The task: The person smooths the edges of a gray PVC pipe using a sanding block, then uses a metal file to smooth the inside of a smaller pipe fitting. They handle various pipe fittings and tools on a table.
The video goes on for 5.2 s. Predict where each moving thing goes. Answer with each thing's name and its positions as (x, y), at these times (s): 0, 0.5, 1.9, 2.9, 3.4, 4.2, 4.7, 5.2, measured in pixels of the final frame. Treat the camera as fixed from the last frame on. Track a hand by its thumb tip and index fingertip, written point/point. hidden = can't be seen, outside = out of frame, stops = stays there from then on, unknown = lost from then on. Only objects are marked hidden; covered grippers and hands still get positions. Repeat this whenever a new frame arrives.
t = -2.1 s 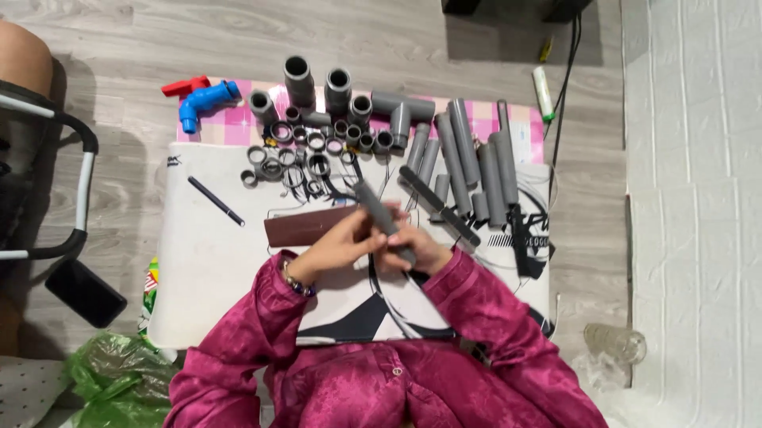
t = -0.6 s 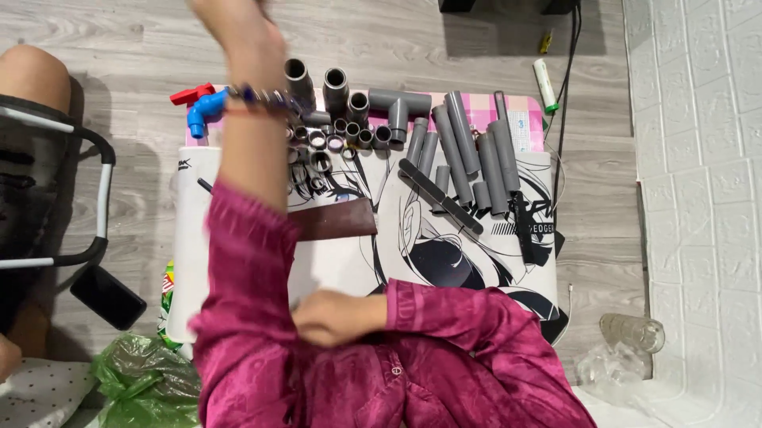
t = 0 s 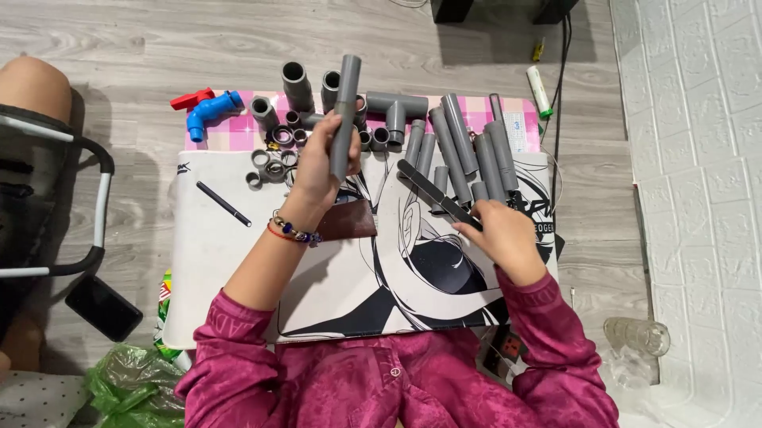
gray PVC pipe with angled tip: (345, 115) (337, 125) (376, 146) (378, 149) (385, 154) (384, 150) (380, 151) (377, 150)
long black sanding stick: (438, 195) (510, 93) (477, 205) (480, 199) (475, 170) (460, 181) (450, 180) (441, 179)
left hand: (338, 113)/(359, 99) (313, 119)/(355, 103) (397, 164)/(400, 146) (402, 165)/(406, 146) (404, 169)/(409, 152) (403, 171)/(401, 139) (400, 169)/(396, 138) (397, 167)/(394, 137)
right hand: (459, 227)/(476, 219) (572, 122)/(559, 125) (532, 177)/(525, 173) (523, 184)/(512, 176) (523, 153)/(510, 147) (503, 168)/(496, 161) (494, 157)/(484, 153) (483, 161)/(474, 156)

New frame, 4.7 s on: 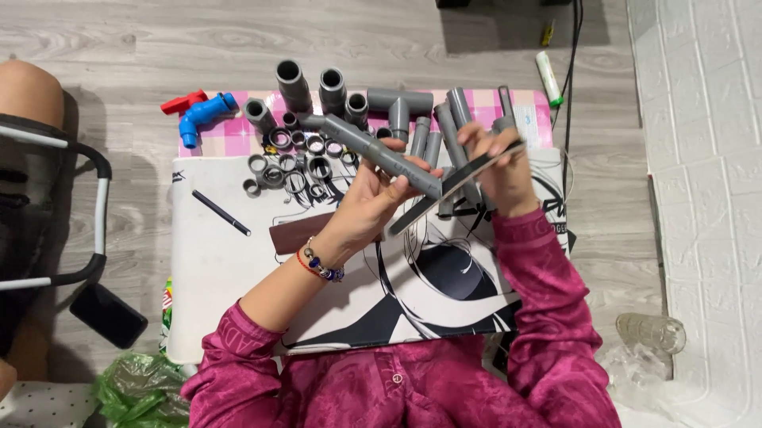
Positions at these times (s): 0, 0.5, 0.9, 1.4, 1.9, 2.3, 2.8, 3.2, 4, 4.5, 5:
gray PVC pipe with angled tip: (382, 157) (379, 156) (381, 158) (386, 158) (415, 157) (427, 164) (439, 170) (439, 168) (433, 166) (438, 176) (436, 173)
long black sanding stick: (456, 184) (445, 184) (440, 195) (489, 162) (488, 209) (518, 210) (519, 194) (471, 211) (469, 215) (464, 206) (468, 213)
left hand: (404, 176)/(399, 143) (400, 173)/(397, 142) (402, 179)/(397, 144) (407, 182)/(405, 143) (417, 190)/(430, 151) (423, 201)/(434, 159) (427, 203)/(436, 166) (426, 199)/(435, 165) (425, 198)/(429, 163) (428, 206)/(433, 171) (429, 202)/(431, 168)
right hand: (502, 160)/(491, 156) (491, 165)/(480, 160) (486, 177)/(477, 172) (547, 135)/(539, 135) (532, 218)/(518, 203) (557, 224)/(544, 209) (548, 202)/(538, 179) (472, 224)/(470, 205) (481, 229)/(480, 214) (465, 217)/(463, 201) (481, 221)/(472, 204)

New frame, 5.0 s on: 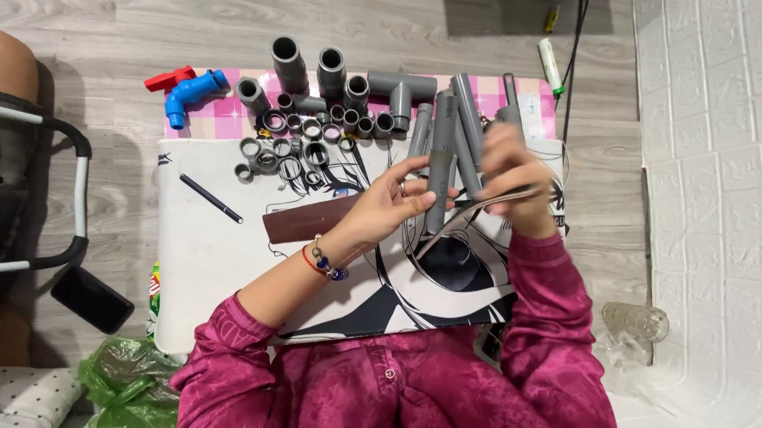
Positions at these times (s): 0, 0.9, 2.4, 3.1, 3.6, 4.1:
gray PVC pipe with angled tip: (441, 163) (432, 152) (463, 170) (494, 140) outside (404, 206)
long black sanding stick: (474, 209) (484, 212) (427, 180) stops
left hand: (432, 195)/(435, 157) (434, 199)/(428, 150) (433, 204)/(444, 174) (413, 182)/(422, 157) (474, 253)/(467, 247) (363, 222)/(346, 213)
right hand: (488, 219)/(478, 199) (502, 201)/(518, 188) (477, 154)/(462, 141) (521, 113)/(518, 112) outside (405, 220)/(398, 205)

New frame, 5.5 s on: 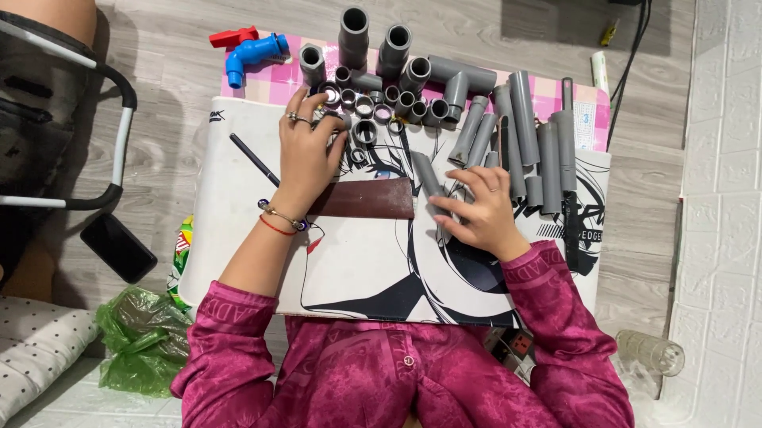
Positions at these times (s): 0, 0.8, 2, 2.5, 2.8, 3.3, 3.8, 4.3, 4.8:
gray PVC pipe with angled tip: (436, 193) (459, 176) stops
small gray pipe ring: (332, 115) (335, 113) (396, 193) (393, 197) (396, 197) (394, 197) (416, 197) (416, 205) (408, 203)
left hand: (344, 133)/(341, 128) (340, 129)/(334, 98) (393, 217)/(376, 197) (392, 218)/(375, 200) (391, 218)/(375, 201) (389, 220)/(371, 203) (407, 200)/(385, 190) (412, 199)/(407, 209) (411, 194)/(396, 197)
right hand: (431, 216)/(432, 198) (452, 207)/(451, 198) (398, 202)/(395, 194) (393, 201)/(391, 178) (396, 208)/(397, 178) (391, 204)/(394, 171) (421, 205)/(440, 163) (482, 197)/(471, 188) (567, 230)/(592, 230)

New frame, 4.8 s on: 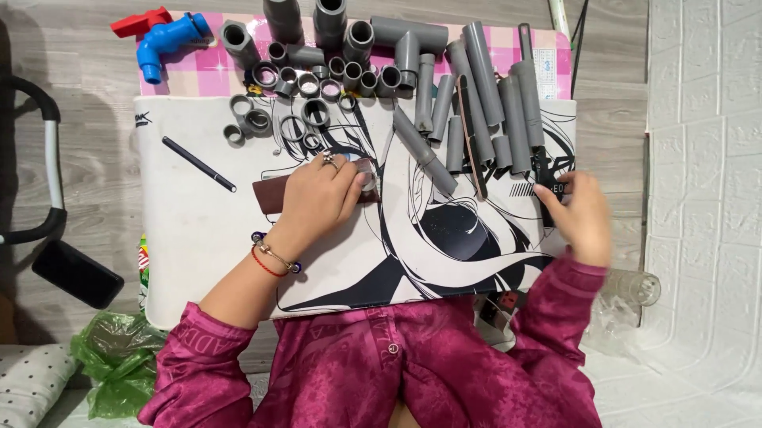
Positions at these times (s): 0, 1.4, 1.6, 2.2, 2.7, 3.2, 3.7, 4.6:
metal file with black handle: (543, 178) (429, 224) (430, 225) (431, 225) (428, 222) (438, 224) (431, 215) (471, 200)
small gray pipe ring: (367, 182) (354, 179) (353, 181) (353, 181) (354, 181) (353, 180) (355, 181) (308, 143)
left hand: (365, 175)/(350, 180) (347, 191)/(344, 173) (347, 192)/(344, 174) (349, 193)/(346, 172) (349, 193)/(346, 172) (350, 196)/(348, 171) (352, 195)/(350, 174) (316, 156)/(311, 128)
right hand: (536, 186)/(562, 183) (490, 267)/(486, 249) (499, 266)/(494, 249) (497, 262)/(491, 244) (493, 260)/(487, 244) (498, 249)/(499, 239) (493, 237)/(491, 229) (511, 237)/(504, 234)

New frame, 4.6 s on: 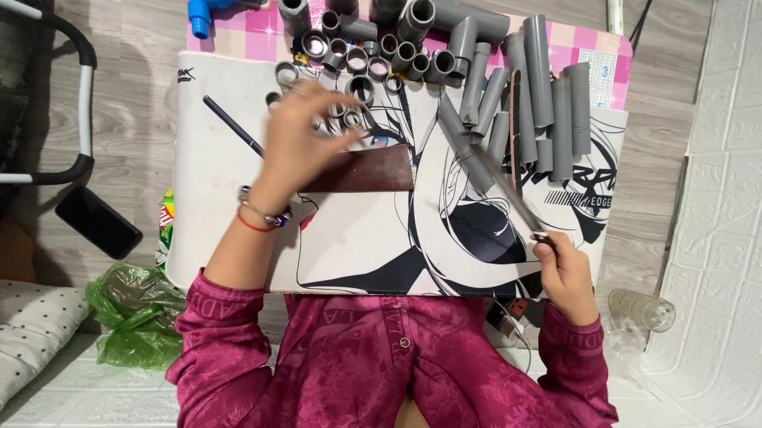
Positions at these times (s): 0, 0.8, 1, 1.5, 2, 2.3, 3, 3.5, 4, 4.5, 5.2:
metal file with black handle: (514, 200) (490, 187) (490, 186) stops
wide gray pipe ring: (286, 74) (286, 74) (286, 74) (281, 79) (256, 73) (270, 78) (268, 77) (267, 76) hidden hidden hidden
left hand: (357, 133)/(358, 103) (320, 92)/(307, 62) (248, 54)/(250, 49) (287, 75)/(282, 72) (243, 69)/(244, 65) (259, 71)/(256, 64) (304, 101)/(302, 101) (219, 62)/(213, 41) (298, 10)/(300, 6) (310, 32)/(307, 24) (318, 40)/(302, 31)
right hand: (541, 243)/(533, 238) (520, 241)/(513, 239) stops

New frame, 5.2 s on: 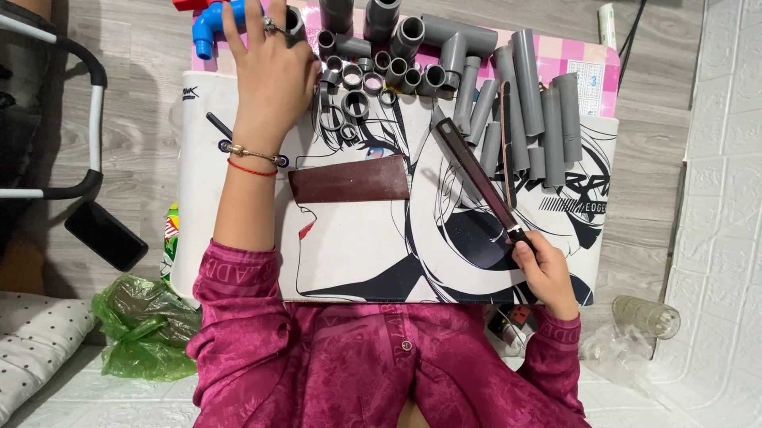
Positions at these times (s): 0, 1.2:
left hand: (316, 59)/(301, 51) (342, 88)/(346, 80)

